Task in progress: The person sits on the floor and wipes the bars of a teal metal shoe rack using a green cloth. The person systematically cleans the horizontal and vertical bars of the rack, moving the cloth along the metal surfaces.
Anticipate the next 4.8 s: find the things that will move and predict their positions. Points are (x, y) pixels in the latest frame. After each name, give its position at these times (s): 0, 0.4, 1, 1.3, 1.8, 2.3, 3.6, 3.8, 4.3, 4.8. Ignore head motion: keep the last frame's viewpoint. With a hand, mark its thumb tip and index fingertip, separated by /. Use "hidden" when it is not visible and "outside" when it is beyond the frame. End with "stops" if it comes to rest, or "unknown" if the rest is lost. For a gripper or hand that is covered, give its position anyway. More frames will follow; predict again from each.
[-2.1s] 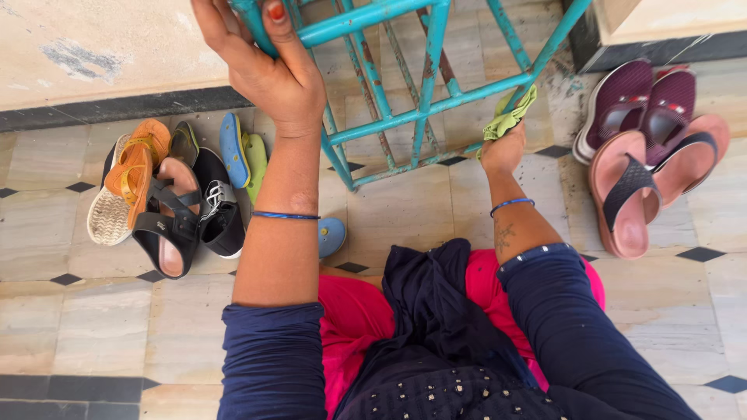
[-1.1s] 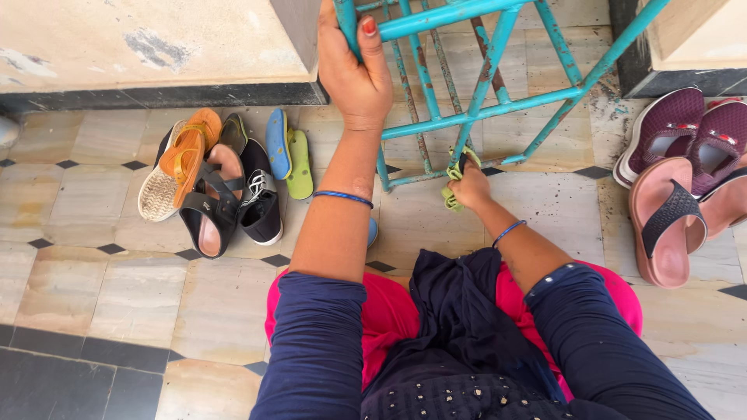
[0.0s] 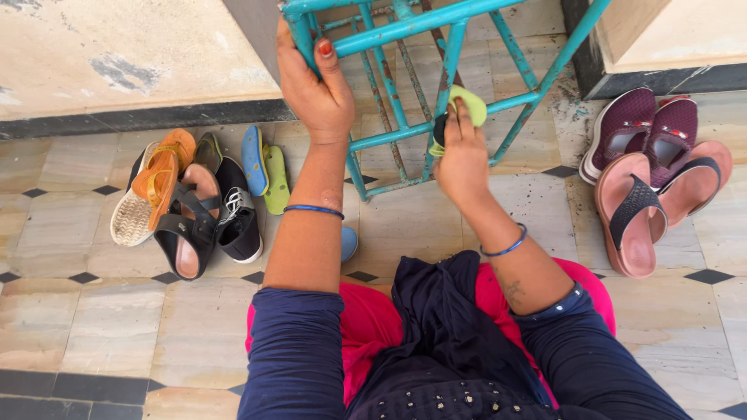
teal metal shoe rack: (434, 87) (425, 89) (416, 91) (413, 98) (424, 96) (422, 92) (406, 75) (408, 72) (413, 78) (414, 85)
green cloth: (459, 114) (488, 100) (459, 112) (479, 107) (553, 68) (587, 42) (443, 71) (430, 99) (436, 116) (420, 161)
left hand: (325, 46)/(295, 14) (320, 45)/(291, 14) (308, 45)/(272, 11) (312, 47)/(290, 20) (314, 44)/(292, 19) (316, 45)/(281, 11) (316, 53)/(282, 13) (316, 54)/(283, 15) stops
right hand: (454, 153)/(451, 111) (476, 144)/(481, 91) (455, 121)/(463, 93) (475, 120)/(481, 90) (534, 112)/(554, 45) (564, 97)/(588, 35) (425, 92)/(428, 54) (415, 114)/(434, 75) (421, 134)/(437, 111) (418, 179)/(421, 157)

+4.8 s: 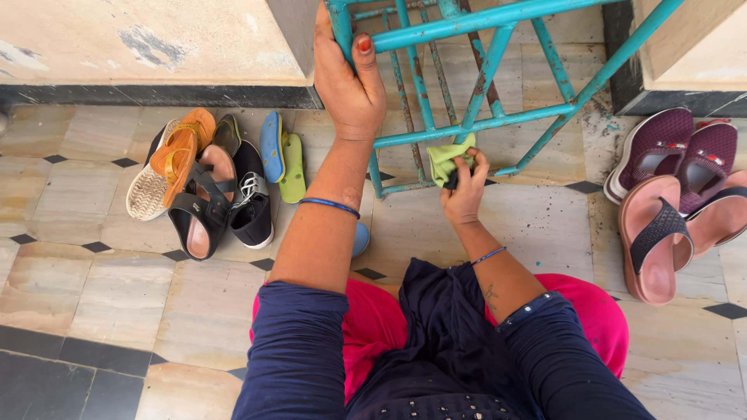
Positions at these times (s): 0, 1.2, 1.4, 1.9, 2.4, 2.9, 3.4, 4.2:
teal metal shoe rack: (467, 84) (472, 96) (470, 93) (463, 90) (467, 93) (468, 97) (475, 98) (487, 94)
green cloth: (451, 160) (443, 184) (403, 186) (426, 173) (402, 191) (446, 198) (465, 188) (503, 184)
left hand: (363, 42)/(329, 1) (366, 43)/(340, 11) (366, 35)/(354, 23) (378, 34)/(367, 28) (387, 37)/(376, 33) (385, 39)/(374, 35) (378, 39)/(367, 31) (385, 44)/(367, 14)
right hand: (447, 178)/(453, 156) (431, 215)/(431, 195) (414, 212)/(407, 193) (424, 204)/(424, 175) (405, 218)/(394, 205) (437, 218)/(440, 202) (451, 202)/(464, 189) (507, 183)/(516, 180)

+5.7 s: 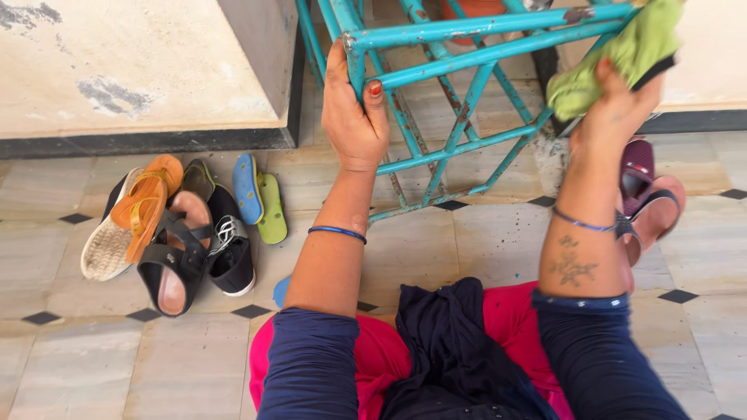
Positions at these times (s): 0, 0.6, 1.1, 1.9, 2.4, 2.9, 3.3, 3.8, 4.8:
teal metal shoe rack: (455, 93) (442, 93) (447, 108) (429, 127) (433, 132) (436, 135) (440, 141) (441, 145) (468, 112)
green cloth: (613, 58) (315, 51) (381, 85) (401, 110) (411, 176) (411, 193) (405, 219) (522, 204) (558, 155)
left hand: (377, 81)/(345, 41) (371, 90)/(332, 57) (366, 176)/(364, 145) (302, 177)/(331, 131) (333, 181)/(378, 157) (356, 171)/(391, 151) (377, 169)/(393, 152) (385, 173)/(367, 144) (342, 232)/(334, 218)
right hand: (602, 72)/(642, 34) (346, 103)/(308, 64) (356, 137)/(343, 106) (384, 157)/(365, 123) (389, 208)/(376, 192) (392, 228)/(383, 214) (397, 246)/(389, 235) (510, 221)/(510, 202) (554, 157)/(561, 148)

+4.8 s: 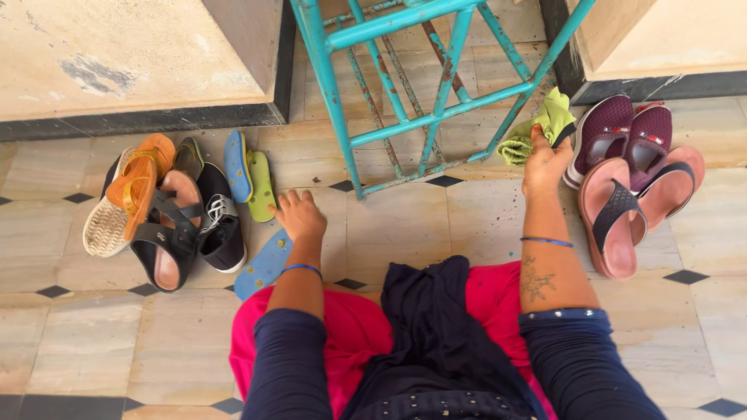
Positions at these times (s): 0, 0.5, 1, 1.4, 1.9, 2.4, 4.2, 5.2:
teal metal shoe rack: (426, 87) (426, 87) (445, 63) (455, 72) (471, 89) (457, 100) (454, 92) (441, 87)
green cloth: (540, 126) (517, 124) (516, 127) (523, 143) (572, 139) (538, 146) (415, 182) (451, 148)
left hand: (318, 207)/(310, 193) (531, 64)/(537, 27) outside (542, 27)/outside (522, 105)/(498, 58) (496, 108)/(466, 58) (252, 13)/outside (227, 37)/(214, 32)
right hand: (535, 128)/(544, 117) (512, 128)/(518, 120) (509, 129)/(516, 119) (534, 137)/(543, 133) (582, 141)/(578, 129) (565, 136)/(563, 127) (423, 169)/(417, 163) (463, 141)/(447, 132)

